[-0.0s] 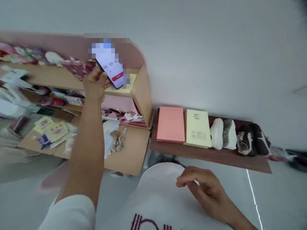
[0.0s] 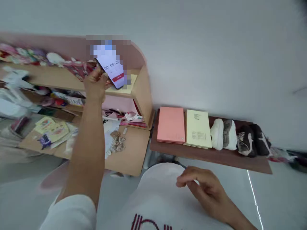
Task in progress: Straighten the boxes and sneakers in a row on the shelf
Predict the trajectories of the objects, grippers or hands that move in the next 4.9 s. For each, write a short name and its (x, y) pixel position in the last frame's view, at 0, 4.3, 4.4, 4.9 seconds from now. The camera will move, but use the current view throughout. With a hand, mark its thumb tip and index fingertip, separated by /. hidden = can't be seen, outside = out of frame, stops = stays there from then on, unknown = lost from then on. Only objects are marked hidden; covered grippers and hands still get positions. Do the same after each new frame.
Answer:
right hand: (187, 181)/(175, 187) (185, 135)/(183, 132) (185, 135)/(184, 132) (177, 135)/(176, 135)

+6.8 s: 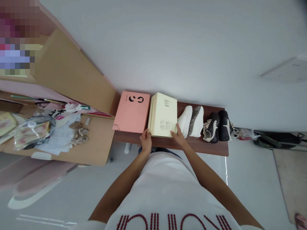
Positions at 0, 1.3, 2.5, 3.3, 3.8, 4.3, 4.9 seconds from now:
right hand: (171, 131)/(177, 124) (171, 131)/(171, 126) (170, 132)/(169, 129) (199, 136)/(199, 133) (197, 136)/(197, 130) (197, 135)/(195, 132) (193, 132)/(190, 131)

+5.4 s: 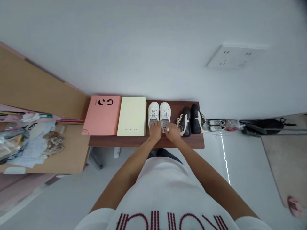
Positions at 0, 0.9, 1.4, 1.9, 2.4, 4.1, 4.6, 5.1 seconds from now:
pink shoebox: (103, 116) (103, 116) (103, 116) (103, 116) (103, 116) (94, 112) (96, 115) (94, 118)
black sneaker with cream laces: (184, 121) (185, 119) (180, 114) (180, 114) (181, 114) (172, 116) stops
black sneaker with cream laces: (197, 119) (197, 118) (194, 114) (192, 114) (193, 114) (183, 117) stops
left hand: (160, 128)/(160, 123) (183, 134)/(183, 132) (183, 126)/(184, 126) (183, 126)/(183, 127) (185, 126)/(186, 123) (89, 137)/(83, 130) (89, 136)/(89, 128) (118, 130)/(119, 125)
right hand: (166, 129)/(166, 125) (194, 132)/(194, 127) (192, 128)/(191, 125) (192, 127)/(190, 126) (190, 125)/(189, 122) unknown

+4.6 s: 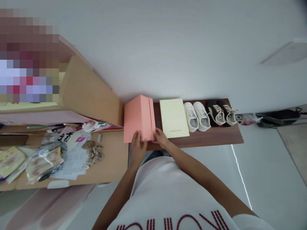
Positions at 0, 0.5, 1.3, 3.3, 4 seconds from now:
black sneaker with cream laces: (216, 112) (216, 112) (216, 112) (224, 113) (220, 115)
left hand: (145, 139)/(140, 132) (165, 132)/(161, 127) (178, 138)/(173, 128) (225, 131)/(220, 123) (136, 132)/(127, 128)

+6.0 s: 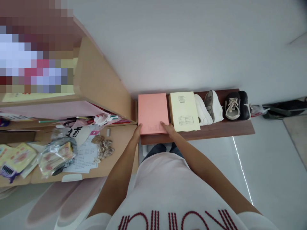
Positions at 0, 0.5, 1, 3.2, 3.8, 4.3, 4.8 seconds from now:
left hand: (141, 123)/(144, 124) (134, 126)/(139, 127) (135, 123)/(138, 121) (142, 126)/(139, 124) (173, 121)/(169, 116) unknown

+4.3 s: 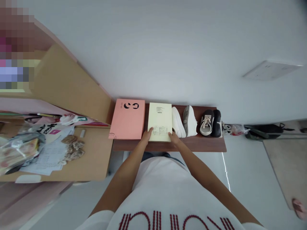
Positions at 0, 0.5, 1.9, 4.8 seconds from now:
right hand: (168, 132)/(166, 131) (172, 129)/(170, 127) (173, 131)/(175, 125) (192, 134)/(190, 133)

